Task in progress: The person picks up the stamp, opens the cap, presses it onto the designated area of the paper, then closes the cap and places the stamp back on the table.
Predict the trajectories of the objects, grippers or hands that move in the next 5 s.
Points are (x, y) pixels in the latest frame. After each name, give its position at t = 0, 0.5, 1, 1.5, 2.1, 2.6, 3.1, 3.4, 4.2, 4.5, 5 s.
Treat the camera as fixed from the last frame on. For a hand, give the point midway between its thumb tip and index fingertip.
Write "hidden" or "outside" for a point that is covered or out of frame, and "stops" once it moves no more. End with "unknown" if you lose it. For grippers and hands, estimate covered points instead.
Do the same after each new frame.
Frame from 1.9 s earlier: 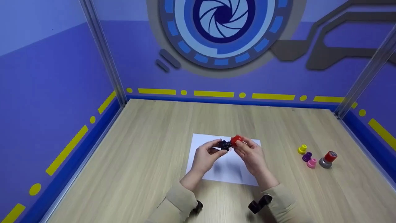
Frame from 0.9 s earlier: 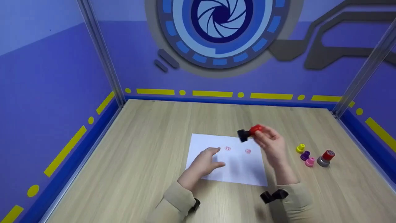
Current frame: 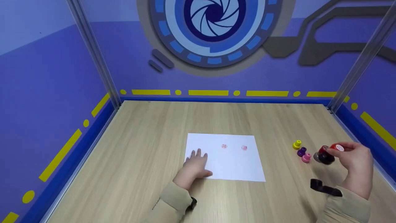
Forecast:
red-handled stamp with black base: (331, 154) (331, 163) stops
small pink stamp: (307, 157) (307, 157) (307, 157) (307, 158) (291, 157) (278, 150) (264, 142) (243, 144) (225, 145) (226, 145) (225, 156)
pink stamp cap: (305, 160) (305, 160) (305, 160) (305, 161) (289, 161) (276, 154) (262, 146) (241, 148) (221, 147) (218, 147) (214, 144)
right hand: (335, 150) (333, 161) (322, 146) (309, 154) (292, 158) unknown

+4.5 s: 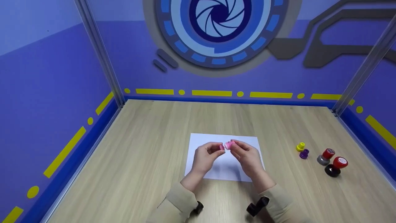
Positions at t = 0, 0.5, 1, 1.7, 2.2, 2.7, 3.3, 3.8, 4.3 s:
small pink stamp: (229, 146) (228, 157) (227, 164) (227, 164) (227, 164) (227, 165) (238, 141) (229, 148) (229, 149)
right hand: (233, 146) (229, 158) (228, 165) (228, 166) (228, 167) (228, 166) (241, 143) (231, 149) (230, 151)

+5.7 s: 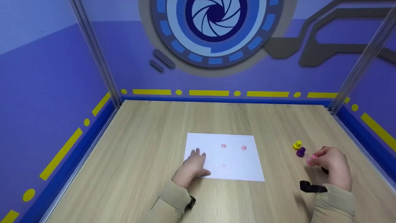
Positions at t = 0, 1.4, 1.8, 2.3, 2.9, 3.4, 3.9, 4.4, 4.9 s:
small purple stamp: (301, 151) (303, 150) (303, 144) (282, 133) (241, 142) (227, 146) (227, 147) (232, 145) (235, 157)
purple stamp cap: (299, 154) (299, 154) (300, 147) (278, 135) (238, 145) (224, 148) (222, 148) (220, 147) (212, 144)
right hand: (311, 161) (302, 151) (303, 144) (283, 132) (243, 142) (230, 147) (230, 147) (235, 145) (237, 157)

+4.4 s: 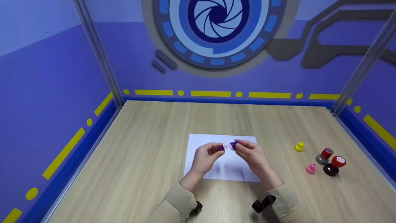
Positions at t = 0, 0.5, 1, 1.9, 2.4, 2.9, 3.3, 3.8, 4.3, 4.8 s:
small purple stamp: (233, 146) (236, 157) (238, 164) (237, 164) (237, 165) (240, 149) (235, 146) (228, 150) (229, 150) (232, 149)
purple stamp cap: (222, 148) (214, 144) (212, 144) (212, 145) (213, 145) (213, 144) (219, 147) (222, 151) (224, 151) (227, 150)
left hand: (226, 150) (218, 147) (217, 147) (217, 147) (217, 147) (218, 146) (224, 149) (228, 153) (229, 153) (217, 153)
right hand: (236, 146) (238, 158) (239, 166) (239, 167) (240, 168) (242, 152) (237, 148) (230, 152) (230, 153) (234, 151)

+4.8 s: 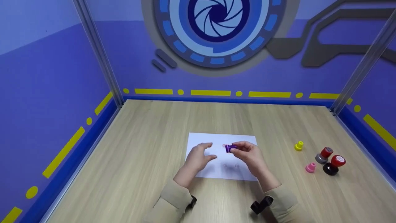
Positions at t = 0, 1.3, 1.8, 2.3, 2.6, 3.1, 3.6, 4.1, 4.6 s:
small purple stamp: (231, 148) (282, 141) (305, 158) stops
purple stamp cap: (227, 149) (278, 142) (303, 160) stops
small yellow stamp: (299, 145) (299, 145) (299, 145) (299, 145) (299, 145) (297, 146) (296, 150) (295, 141) (267, 136)
yellow stamp cap: (298, 148) (298, 148) (298, 148) (298, 148) (298, 148) (295, 148) (294, 153) (292, 143) (264, 138)
left hand: (217, 152) (208, 164) stops
right hand: (233, 150) (283, 141) (307, 159) (306, 158) (306, 147) (298, 149) (296, 152) (294, 141) (269, 137)

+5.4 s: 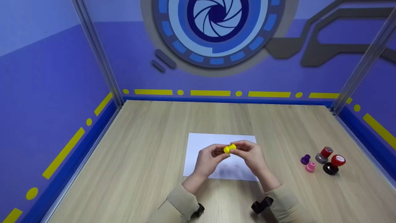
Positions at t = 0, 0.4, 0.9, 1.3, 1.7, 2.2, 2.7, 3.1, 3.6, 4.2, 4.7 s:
small yellow stamp: (231, 147) (235, 145) (249, 147) (250, 159) (249, 163) (249, 163) (249, 163) (249, 163) (252, 145) (232, 150) (231, 151)
yellow stamp cap: (226, 150) (224, 150) (212, 143) (210, 142) (210, 143) (211, 144) (211, 143) (211, 143) (211, 143) (225, 151) (226, 152)
left hand: (231, 153) (228, 152) (217, 145) (216, 145) (215, 145) (215, 146) (215, 146) (215, 146) (216, 146) (229, 153) (230, 155)
right hand: (233, 149) (237, 147) (250, 150) (252, 162) (250, 166) (251, 166) (251, 167) (251, 167) (251, 148) (234, 152) (231, 154)

